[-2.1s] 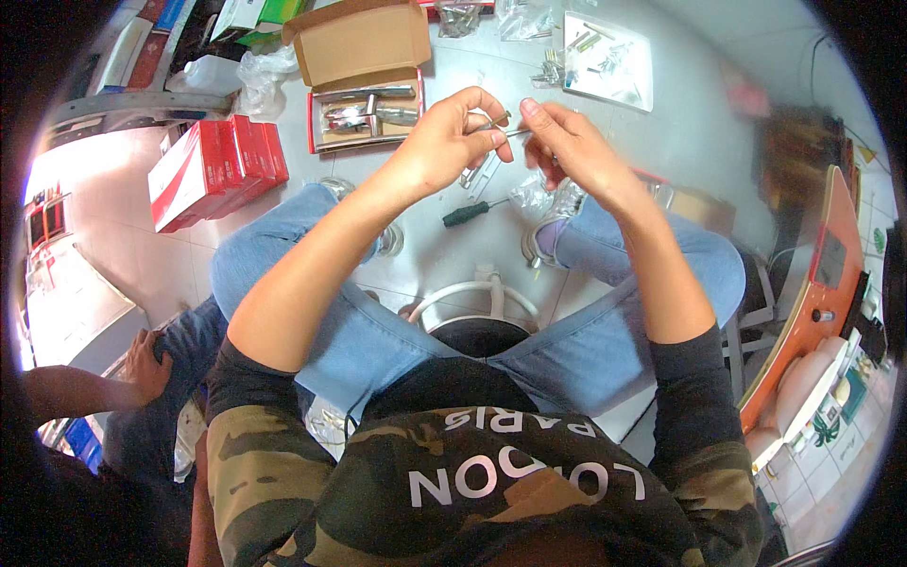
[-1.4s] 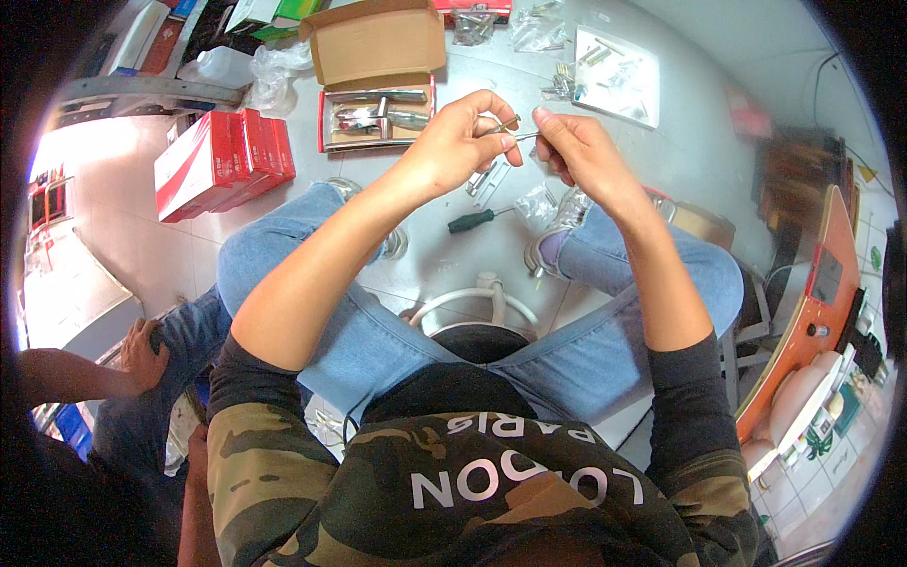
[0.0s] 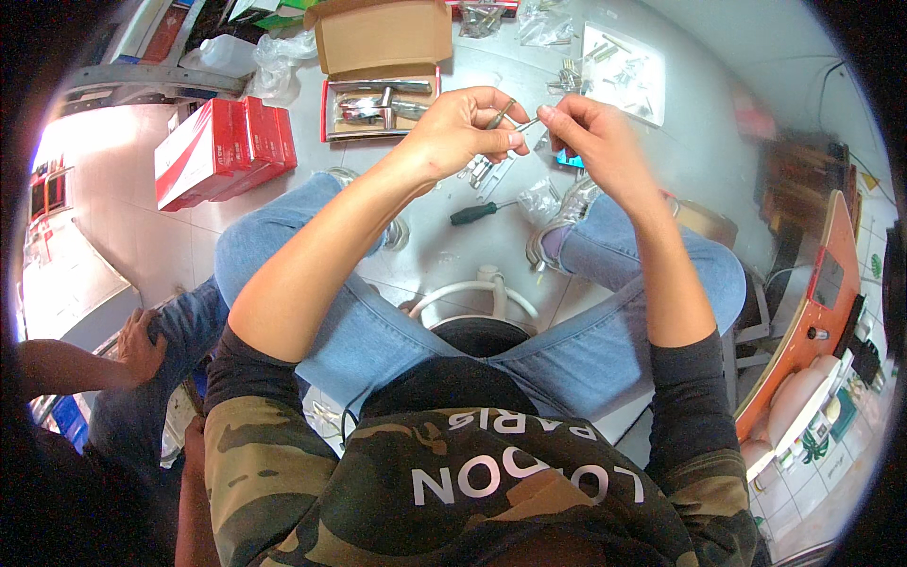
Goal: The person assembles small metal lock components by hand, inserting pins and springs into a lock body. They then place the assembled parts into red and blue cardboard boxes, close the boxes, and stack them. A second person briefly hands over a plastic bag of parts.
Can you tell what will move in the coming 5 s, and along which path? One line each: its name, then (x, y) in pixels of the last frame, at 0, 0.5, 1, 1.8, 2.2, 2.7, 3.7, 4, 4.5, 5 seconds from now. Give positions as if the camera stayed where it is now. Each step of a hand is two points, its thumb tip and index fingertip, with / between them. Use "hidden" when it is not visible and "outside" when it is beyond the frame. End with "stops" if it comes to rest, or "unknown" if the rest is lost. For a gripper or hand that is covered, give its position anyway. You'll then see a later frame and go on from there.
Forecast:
long metal screws with sleeves: (516, 125) (521, 124) (527, 133) (527, 131) (532, 134) (519, 113) (323, 80) (319, 79) (386, 103) (439, 92)
left hand: (518, 139)/(523, 121) (526, 135)/(526, 126) (528, 143)/(528, 135) (527, 139)/(527, 135) (485, 117)/(514, 126) (470, 161)/(485, 145) (261, 78)/(333, 41) (264, 71)/(338, 38) (367, 74)/(412, 63) (435, 74)/(461, 76)
right hand: (540, 119)/(544, 123) (547, 117)/(552, 126) (544, 121)/(554, 135) (547, 118)/(553, 139) (546, 124)/(547, 133) (533, 126)/(534, 111) (492, 113)/(489, 91) (484, 115)/(480, 95) (447, 116)/(440, 117) (461, 99)/(460, 99)

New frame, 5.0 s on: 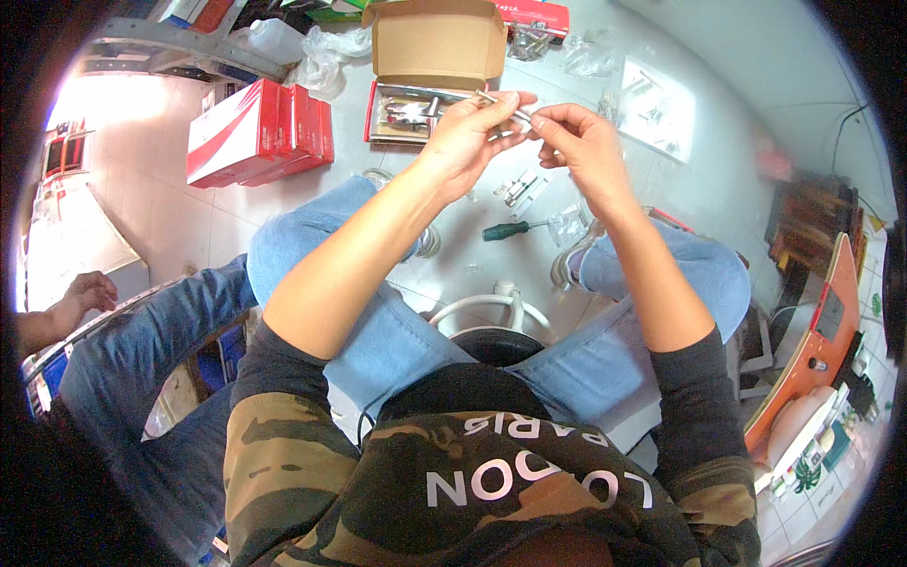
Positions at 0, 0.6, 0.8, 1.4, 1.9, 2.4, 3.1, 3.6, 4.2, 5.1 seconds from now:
left hand: (512, 93)/(529, 98) (519, 101)/(523, 103) (518, 100)/(523, 102) (518, 101)/(519, 105) (518, 101)/(510, 115) (517, 107)/(502, 106) (521, 102)/(502, 117) (523, 100)/(506, 118) (515, 95)/(503, 133) (520, 113)/(508, 108)
right hand: (532, 121)/(526, 120) (545, 105)/(523, 124) (544, 108)/(524, 129) (539, 114)/(528, 116) (534, 119)/(530, 116) (543, 117)/(539, 111) unknown

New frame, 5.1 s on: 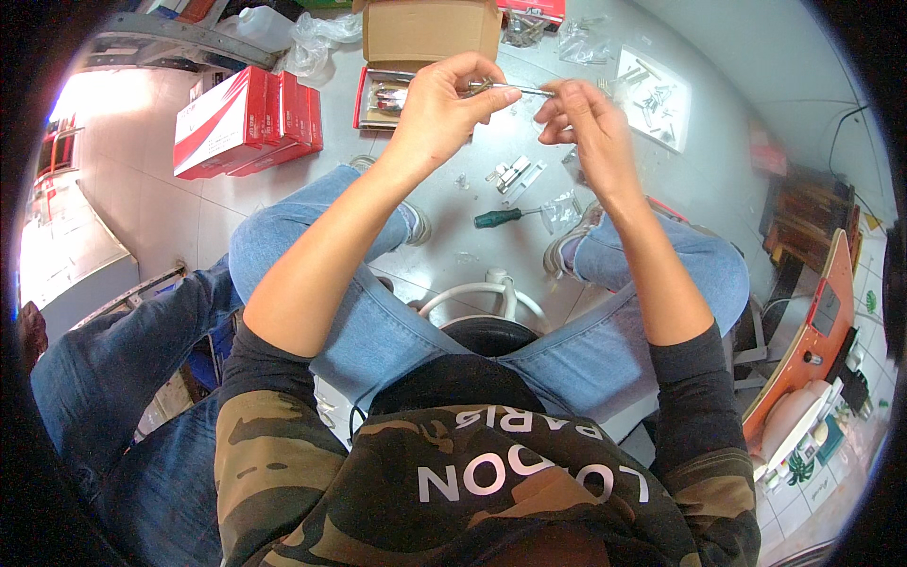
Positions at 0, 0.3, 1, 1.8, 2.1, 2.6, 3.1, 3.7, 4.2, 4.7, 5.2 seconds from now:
long metal screws with sleeves: (507, 88) (507, 88) (509, 93) (508, 102) (505, 132) (481, 223) (511, 238) (581, 155) hidden hidden hidden
left hand: (517, 97)/(504, 92) (516, 98)/(507, 94) (518, 102)/(508, 94) (515, 113)/(502, 103) (509, 138)/(497, 129) (489, 216)/(484, 212) (521, 242)/(515, 223) (498, 251)/(499, 247) (484, 256)/(489, 262) stops
right hand: (555, 91)/(544, 102) (553, 95)/(544, 106) (551, 98)/(545, 110) (545, 102)/(533, 113) (532, 122)/(526, 139) (500, 227)/(485, 252) (527, 213)/(502, 216) (602, 142)/(584, 144) (586, 70)/(596, 64) (602, 60)/(603, 67) (612, 57)/(624, 57)

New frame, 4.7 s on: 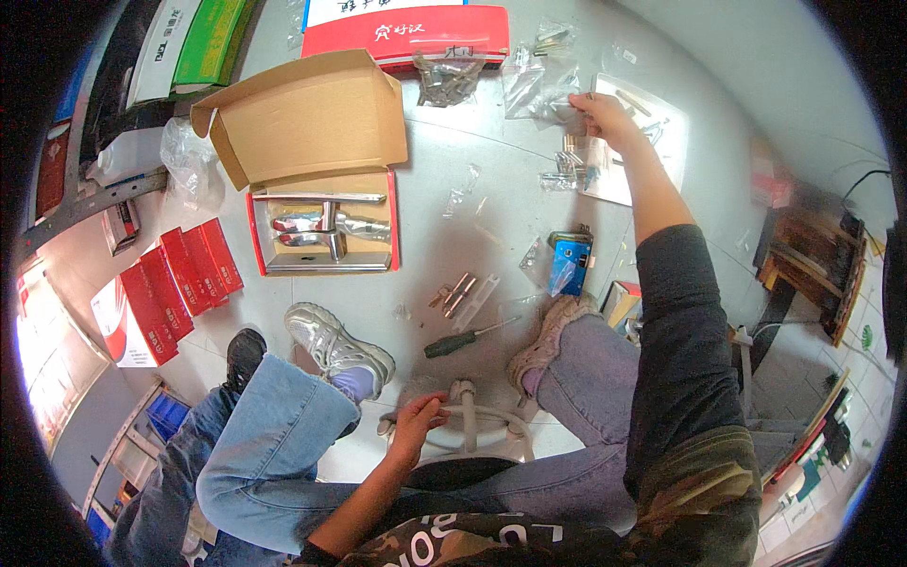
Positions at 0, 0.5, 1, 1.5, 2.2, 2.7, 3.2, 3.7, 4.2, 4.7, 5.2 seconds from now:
long metal screws with sleeves: hidden hidden hidden (465, 369) (455, 399) (447, 389) (455, 434) (451, 419) (447, 405) (452, 397) (430, 390)
small clear plastic bag: (536, 88) (536, 88) (517, 104) (434, 415) (404, 465) (394, 455) (401, 460) (409, 465) (416, 470) (409, 439) (344, 511)
left hand: (436, 401)/(443, 396) (434, 400)/(442, 394) (434, 401)/(442, 396) (404, 385)/(396, 354) (430, 414)/(429, 407) (410, 400)/(407, 404) (439, 464)/(439, 436) (441, 413)/(438, 397) (441, 441)/(439, 427) (430, 433)/(436, 427) (342, 412)/(366, 385)
right hand: (568, 98)/(571, 107) (582, 89)/(599, 85) (491, 131)/(505, 129) (460, 396)/(462, 369) (429, 412)/(443, 400) (435, 400)/(451, 396) (427, 419)/(415, 416) (439, 412)/(422, 402) (439, 400)/(425, 397) (450, 395)/(437, 371) (410, 382)/(383, 338)

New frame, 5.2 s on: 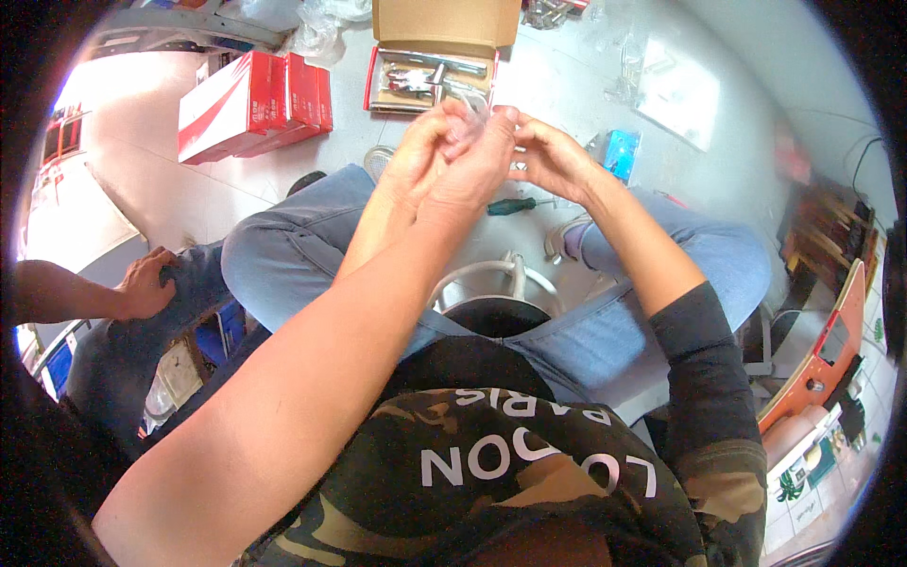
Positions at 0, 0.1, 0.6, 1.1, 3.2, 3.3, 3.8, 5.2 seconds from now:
long metal screws with sleeves: (519, 156) (516, 159) (504, 169) (510, 175) (479, 136) (378, 98) hidden hidden
small clear plastic bag: (471, 111) (440, 75) (165, 121) (165, 121) (165, 121) (165, 121) (209, 122) (489, 202)
left hand: (462, 113)/(483, 108) (427, 76)/(459, 66) (375, 81)/(377, 72) (450, 161)/(444, 146) (390, 115)/(383, 98) (256, 157)/(245, 135) (131, 242)/(123, 203) (463, 204)/(461, 192)
right hand: (511, 129)/(490, 111) (517, 96)/(480, 95) (497, 145)/(482, 143) (511, 157)/(501, 156) (479, 135)/(465, 113) (380, 130)/(347, 69) (193, 179)/(175, 142) (490, 206)/(493, 197)

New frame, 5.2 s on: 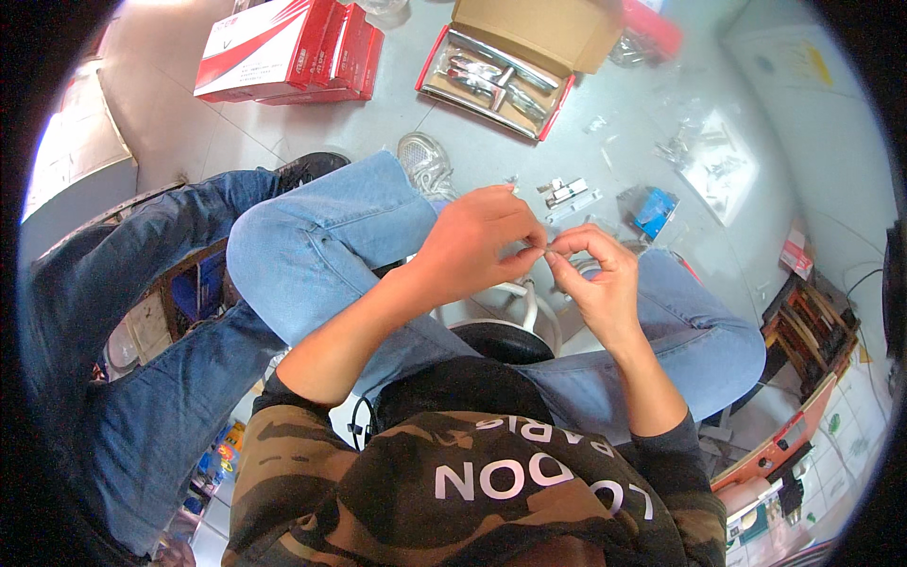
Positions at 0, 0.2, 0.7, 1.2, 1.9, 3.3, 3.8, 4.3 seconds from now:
long metal screws with sleeves: hidden hidden hidden hidden hidden (470, 89) (510, 102) (521, 110)
small clear plastic bag: (553, 252) (537, 214) (554, 112) (529, 88) (481, 151) (532, 89) hidden hidden
left hand: (528, 248)/(532, 237) (489, 183)/(490, 172) (466, 80)/(478, 65) (457, 90)/(465, 78) (446, 87)/(450, 71) (467, 94)/(460, 84) (502, 106)/(493, 93) (502, 117)/(507, 98)
right hand: (553, 257)/(558, 249) (568, 211)/(573, 210) (577, 119)/(576, 121) (558, 89)/(552, 92) (499, 154)/(500, 154) (559, 97)/(554, 96) (547, 155)/(545, 151) (547, 129)/(545, 125)

